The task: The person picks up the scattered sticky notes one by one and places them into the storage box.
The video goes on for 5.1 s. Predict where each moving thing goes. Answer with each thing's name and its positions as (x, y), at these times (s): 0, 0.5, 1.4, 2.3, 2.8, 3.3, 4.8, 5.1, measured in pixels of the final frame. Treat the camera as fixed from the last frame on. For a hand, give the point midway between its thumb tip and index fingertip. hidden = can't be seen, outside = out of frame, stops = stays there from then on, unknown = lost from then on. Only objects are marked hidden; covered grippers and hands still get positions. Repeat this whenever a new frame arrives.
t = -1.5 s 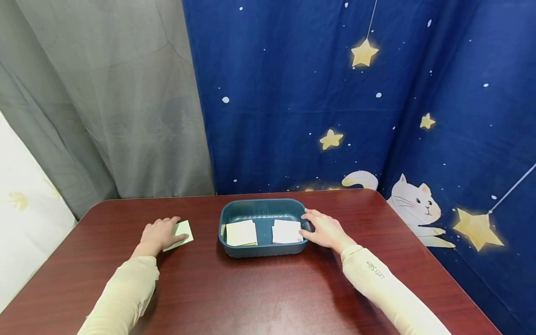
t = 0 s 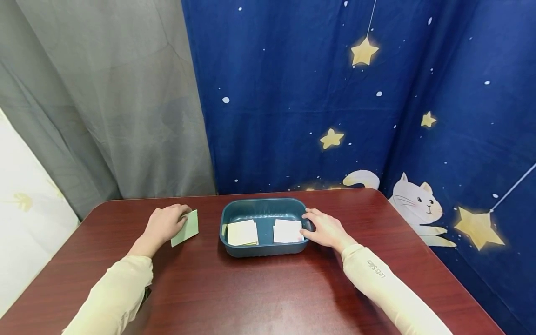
light green sticky note: (185, 228) (195, 219) (218, 213) (233, 213) (237, 217) (238, 221) (243, 226) (241, 227)
left hand: (182, 215) (192, 205) (216, 200) (231, 200) (235, 203) (235, 206) (241, 211) (238, 213)

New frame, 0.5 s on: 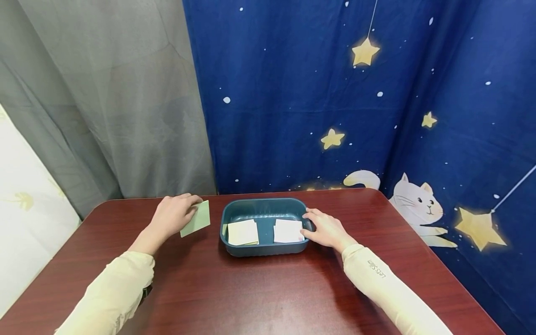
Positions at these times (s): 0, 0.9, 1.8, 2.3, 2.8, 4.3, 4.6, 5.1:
light green sticky note: (196, 219) (219, 213) (234, 213) (237, 217) (239, 221) (243, 226) stops
left hand: (193, 205) (217, 200) (232, 200) (236, 203) (236, 205) (241, 211) (239, 212) (237, 216)

